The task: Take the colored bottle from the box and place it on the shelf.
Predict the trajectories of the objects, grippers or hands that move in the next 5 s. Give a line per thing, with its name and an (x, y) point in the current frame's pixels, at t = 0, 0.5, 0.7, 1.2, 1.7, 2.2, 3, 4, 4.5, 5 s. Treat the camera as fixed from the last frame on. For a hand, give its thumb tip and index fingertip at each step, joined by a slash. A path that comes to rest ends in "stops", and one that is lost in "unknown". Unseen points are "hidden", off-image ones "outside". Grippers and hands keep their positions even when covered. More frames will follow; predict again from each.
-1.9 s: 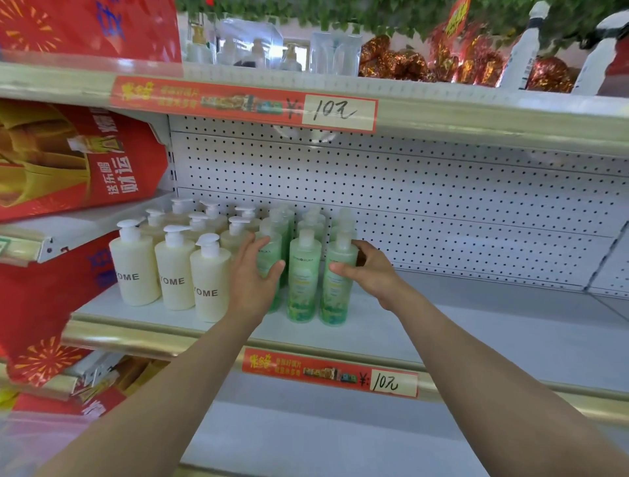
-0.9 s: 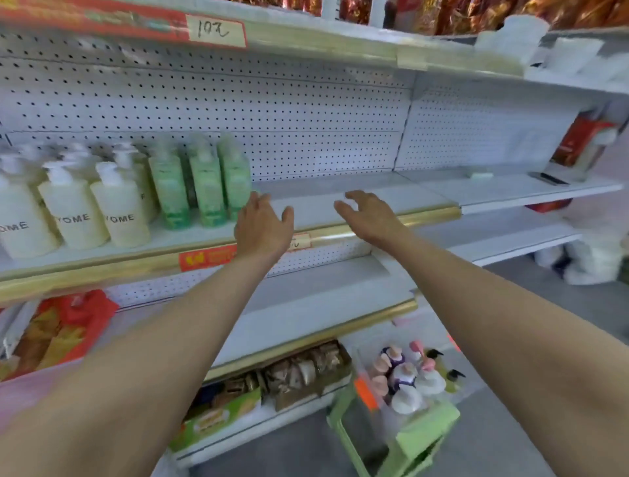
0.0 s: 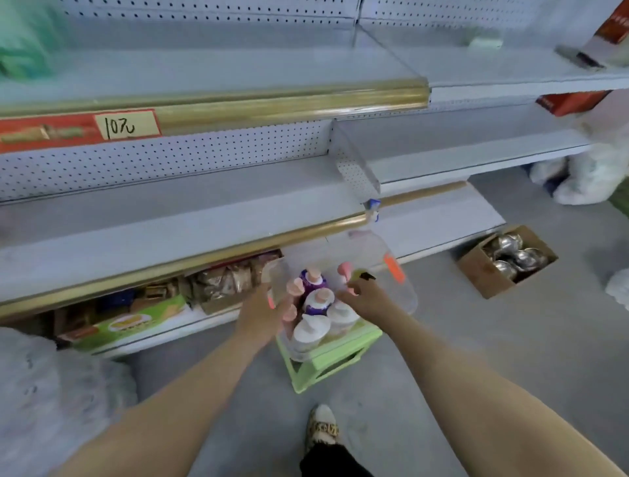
white Olay pump bottle with pink flower: (340, 318) (344, 306) (344, 305) (344, 303) (344, 304) (344, 306) (354, 289) (296, 100) outside outside
white Olay pump bottle with green leaf: (310, 332) (316, 324) (317, 323) (317, 322) (317, 324) (317, 326) (317, 308) (233, 183) (37, 154) outside
left hand: (291, 295)/(276, 291) (325, 323)/(306, 312) (326, 322)/(314, 313) (328, 327)/(318, 315) (329, 330)/(316, 313) (329, 332)/(313, 315) (320, 289)/(311, 284) (194, 51)/(202, 105) outside/(21, 34) outside
right hand: (336, 291)/(346, 291) (341, 314)/(342, 300) (342, 314)/(341, 300) (343, 312)/(340, 300) (342, 315)/(339, 297) (343, 316)/(339, 297) (356, 282)/(355, 273) outside/(280, 20) outside outside

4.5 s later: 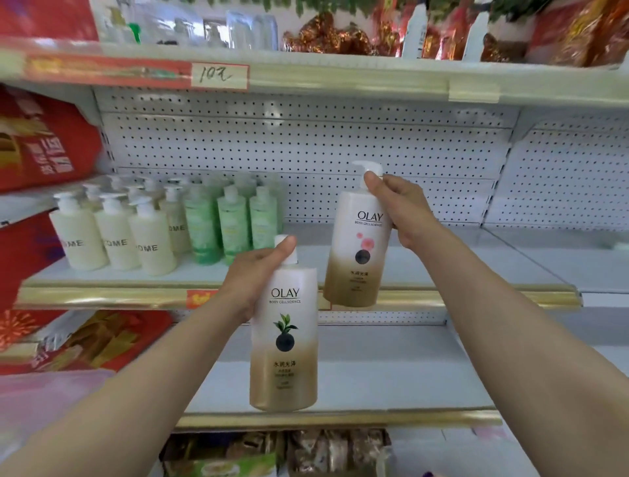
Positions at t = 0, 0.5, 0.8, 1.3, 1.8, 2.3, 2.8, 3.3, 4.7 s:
white Olay pump bottle with pink flower: (358, 245) (324, 218) (316, 217) (316, 216) (313, 211) (312, 215) (308, 218) (300, 206) (313, 218)
white Olay pump bottle with green leaf: (284, 334) (262, 299) (269, 277) (273, 283) (278, 288) (274, 293) (273, 299) (278, 301) (358, 222)
left hand: (299, 239)/(295, 262) (270, 217)/(270, 235) (275, 199)/(273, 224) (282, 208)/(276, 238) (283, 214)/(277, 243) (278, 218)/(276, 245) (280, 219)/(278, 247) (289, 213)/(291, 235) (319, 196)/(303, 180)
right hand: (367, 175)/(364, 192) (320, 165)/(325, 176) (313, 172)/(318, 184) (312, 205)/(321, 183) (308, 201)/(318, 179) (308, 203)/(315, 183) (305, 204)/(316, 183) (290, 239)/(288, 250) (362, 211)/(364, 198)

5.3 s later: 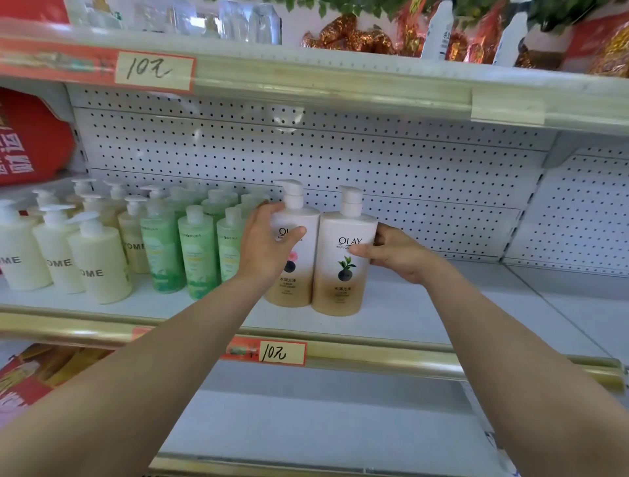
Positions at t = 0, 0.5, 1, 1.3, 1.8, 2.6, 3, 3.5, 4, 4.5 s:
left hand: (301, 228)/(282, 207) (304, 229)/(281, 207) (370, 410)/(330, 362) outside/(356, 469) outside outside outside outside outside outside
right hand: (350, 252)/(352, 233) (366, 236)/(387, 201) (441, 417)/(454, 366) outside outside outside outside outside outside outside

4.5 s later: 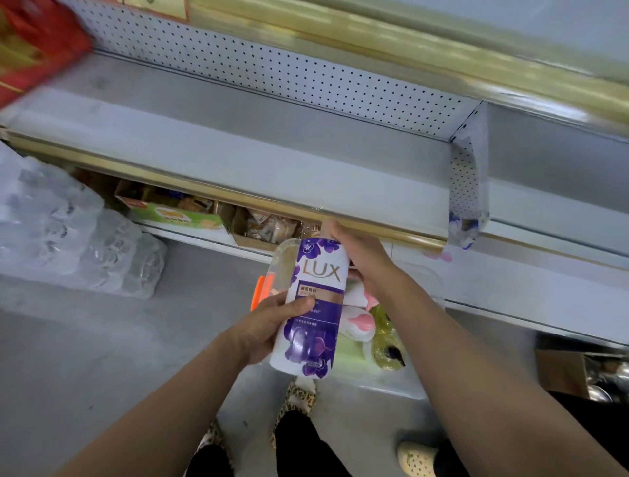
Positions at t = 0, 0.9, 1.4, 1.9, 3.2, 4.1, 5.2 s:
white and purple LUX bottle: (312, 306) (265, 314) (255, 325) (220, 298) (249, 56) (238, 36) outside
magenta LUX pump bottle: hidden (330, 279) (344, 284) (352, 228) outside outside outside
left hand: (320, 314)/(320, 301) (270, 310)/(275, 312) (244, 347)/(265, 330) (136, 393)/(229, 308) (244, 0)/(272, 43) outside/(263, 22) outside
right hand: (329, 220)/(325, 240) (312, 289)/(328, 272) (346, 274)/(372, 256) (407, 129)/(423, 130) outside outside outside

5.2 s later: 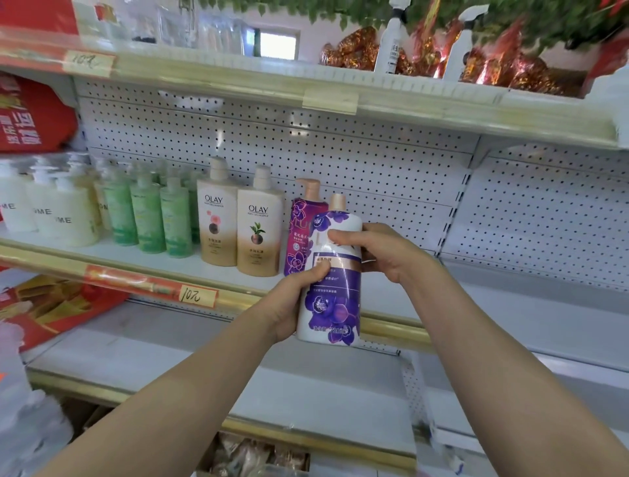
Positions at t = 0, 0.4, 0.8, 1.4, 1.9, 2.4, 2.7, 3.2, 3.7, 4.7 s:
white Olay pump bottle with pink flower: (218, 220) (218, 220) (218, 220) (218, 220) (218, 220) (210, 216) (210, 215) (215, 209) (219, 200) (210, 166)
white Olay pump bottle with green leaf: (259, 230) (259, 230) (259, 230) (259, 230) (259, 230) (252, 228) (252, 227) (247, 224) (243, 220) (229, 215)
white and purple LUX bottle: (332, 277) (349, 246) (351, 236) (334, 240) (327, 229) stops
left hand: (336, 272)/(337, 274) (329, 235)/(324, 235) (269, 207)/(262, 186) (264, 221)/(263, 191) (215, 193)/(203, 165) (223, 197)/(218, 171) (224, 197)/(223, 175) (233, 195)/(232, 175) (241, 187)/(237, 171) (219, 166)/(210, 150)
right hand: (328, 238)/(333, 236) (344, 214)/(353, 206) (349, 223)/(363, 201) (338, 233)/(351, 219) (245, 193)/(281, 175) (240, 204)/(268, 193) (243, 205)/(277, 189) (248, 204)/(273, 188) (246, 203)/(275, 187) (246, 207)/(268, 192)

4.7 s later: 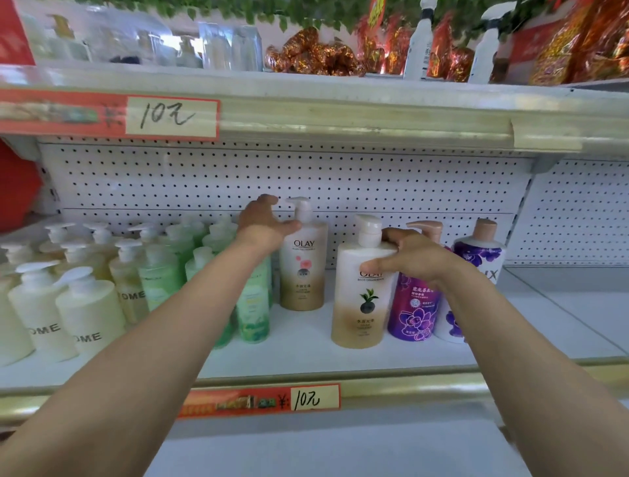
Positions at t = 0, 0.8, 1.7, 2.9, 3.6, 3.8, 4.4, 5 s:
white Olay pump bottle with green leaf: (364, 292) (303, 289) (303, 294) (309, 290) (302, 288) stops
white and purple LUX bottle: (473, 278) (473, 278) (473, 278) (473, 278) (473, 278) (473, 278) (440, 290) (433, 292)
magenta LUX pump bottle: (416, 295) (416, 295) (416, 295) (366, 294) stops
left hand: (299, 219)/(273, 199) (266, 263)/(261, 242) (319, 248)/(296, 232) (315, 248)/(294, 231) (319, 247)/(282, 220) (362, 256)/(335, 228) (380, 272)/(356, 248) (380, 277)/(360, 239)
right hand: (362, 270)/(368, 242) (295, 267)/(306, 240) (341, 242)/(342, 227) (361, 263)/(368, 241) (367, 248)/(380, 223) (453, 213)/(485, 192) (421, 262)/(441, 241) (422, 270)/(449, 232)

